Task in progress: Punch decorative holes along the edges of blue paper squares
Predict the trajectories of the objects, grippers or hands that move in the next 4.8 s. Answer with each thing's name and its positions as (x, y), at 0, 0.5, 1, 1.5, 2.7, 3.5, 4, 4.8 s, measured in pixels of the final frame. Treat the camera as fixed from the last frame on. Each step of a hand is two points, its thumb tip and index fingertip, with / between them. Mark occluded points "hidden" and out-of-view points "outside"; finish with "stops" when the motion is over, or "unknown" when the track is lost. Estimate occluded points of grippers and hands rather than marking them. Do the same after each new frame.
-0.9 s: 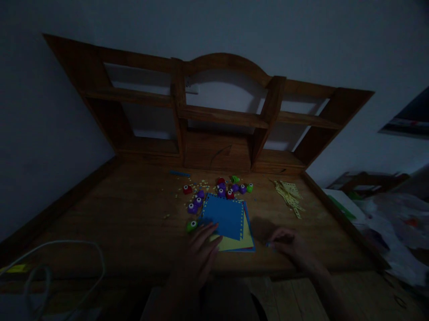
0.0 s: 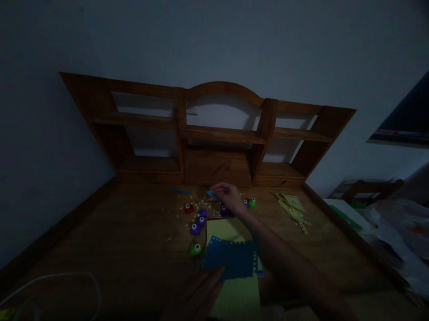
blue paper square with punched edges: (230, 258) (227, 258) (227, 258) (231, 257) (235, 237) (226, 243) stops
blue punched paper strip: (211, 193) (179, 194) (233, 196) (288, 198) (296, 213) stops
blue punched paper strip: (181, 191) (181, 191) (232, 198) (292, 206) (298, 218) stops
yellow paper sheet: (236, 292) (236, 297) (236, 292) (235, 295) (231, 255) stops
left hand: (212, 307)/(225, 283) (215, 300)/(221, 288) (212, 296)/(220, 284) (222, 318)/(225, 285) (213, 251)/(213, 248) (205, 265)/(217, 258) (222, 263)/(220, 262) (220, 261)/(220, 262)
right hand: (213, 192)/(212, 191) (176, 181)/(177, 182) unknown

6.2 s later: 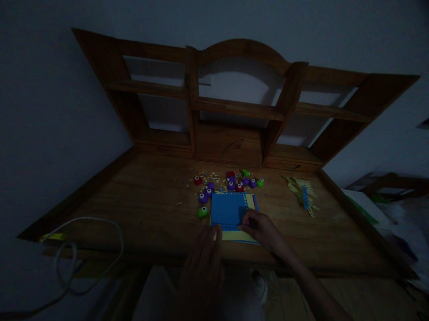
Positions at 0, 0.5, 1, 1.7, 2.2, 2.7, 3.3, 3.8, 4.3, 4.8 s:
left hand: (218, 259)/(225, 230) (232, 260)/(239, 235) (214, 260)/(217, 233) (232, 262)/(241, 237) (214, 263)/(222, 236) (210, 262)/(215, 235) (225, 262)/(243, 241) (193, 262)/(208, 237) (209, 259)/(224, 236) (194, 254)/(200, 232)
right hand: (241, 227)/(245, 227) (240, 227)/(244, 223) (254, 224)/(260, 215) (249, 252)/(242, 229) (235, 257)/(224, 237) (254, 252)/(251, 231) (251, 254)/(249, 234) (249, 248)/(246, 232) (240, 255)/(229, 236) (256, 243)/(252, 229)

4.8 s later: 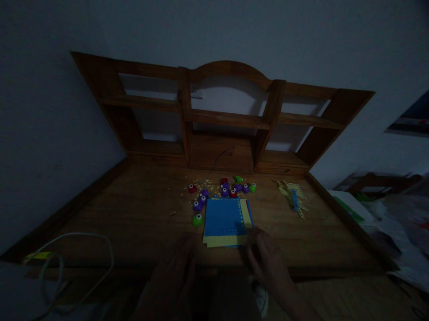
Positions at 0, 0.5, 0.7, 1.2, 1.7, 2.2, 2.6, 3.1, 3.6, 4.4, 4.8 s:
blue punched paper strip: hidden hidden hidden hidden hidden hidden hidden (219, 233) (227, 238) (237, 252) (231, 250)
left hand: (189, 263)/(195, 240) (203, 225)/(210, 215) (208, 225)/(215, 214) (208, 226)/(213, 209) (210, 226)/(213, 211) (210, 227)/(214, 217) (210, 227)/(214, 212) (210, 226)/(214, 215) (210, 227)/(213, 212) (210, 227)/(213, 212) (210, 227)/(213, 217)
right hand: (250, 246)/(246, 233) (214, 234)/(215, 232) (218, 234)/(218, 232) (210, 236)/(210, 235) (210, 237)/(211, 236) (215, 239)/(215, 232) (215, 243)/(216, 238) (220, 239)/(217, 231) (231, 247)/(229, 245) (242, 251)/(237, 245) (240, 240)/(238, 240)

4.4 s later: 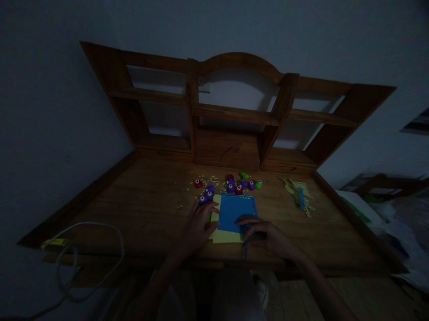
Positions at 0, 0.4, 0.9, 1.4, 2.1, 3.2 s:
blue punched paper strip: (245, 248) (239, 245) (246, 252) (257, 248) hidden (312, 202)
left hand: (217, 222)/(219, 208) (217, 222)/(220, 213) (216, 222)/(219, 210) (217, 222)/(220, 210) (233, 231)/(234, 229) (232, 228)/(232, 232)
right hand: (249, 247)/(244, 241) (247, 237)/(244, 236) (256, 242)/(248, 228) (263, 247)/(262, 248) unknown

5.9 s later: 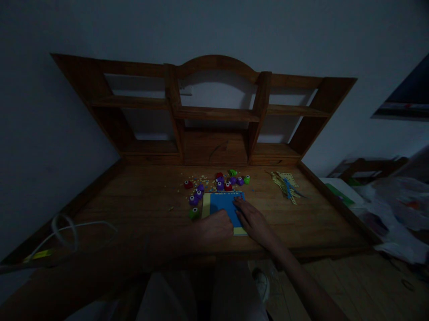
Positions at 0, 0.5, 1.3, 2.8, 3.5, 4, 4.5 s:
blue paper square with punched edges: (228, 210) (228, 211) (227, 212) (259, 199) (233, 211) stops
right hand: (240, 214)/(234, 202) (239, 214)/(233, 202) (233, 232)/(226, 220) (269, 205)/(263, 195) (242, 226)/(234, 220) stops

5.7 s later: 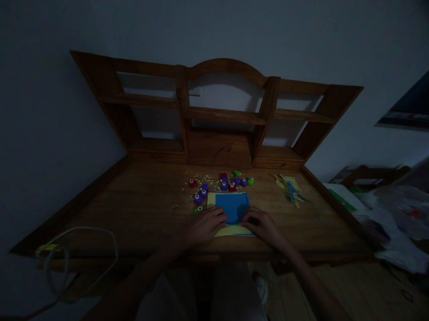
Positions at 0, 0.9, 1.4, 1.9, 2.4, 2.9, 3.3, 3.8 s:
left hand: (227, 225)/(224, 227) (227, 221)/(225, 225) (227, 221)/(224, 222) (222, 228)/(237, 228) (223, 232)/(239, 227) (226, 237)/(237, 227) (223, 238)/(230, 226) (212, 241)/(217, 226)
right hand: (242, 224)/(244, 224) (242, 221)/(245, 221) (242, 221)/(244, 220) (241, 221)/(244, 220) (243, 236)/(235, 225) (257, 233)/(248, 219) (262, 234)/(254, 218) (261, 235)/(255, 222)

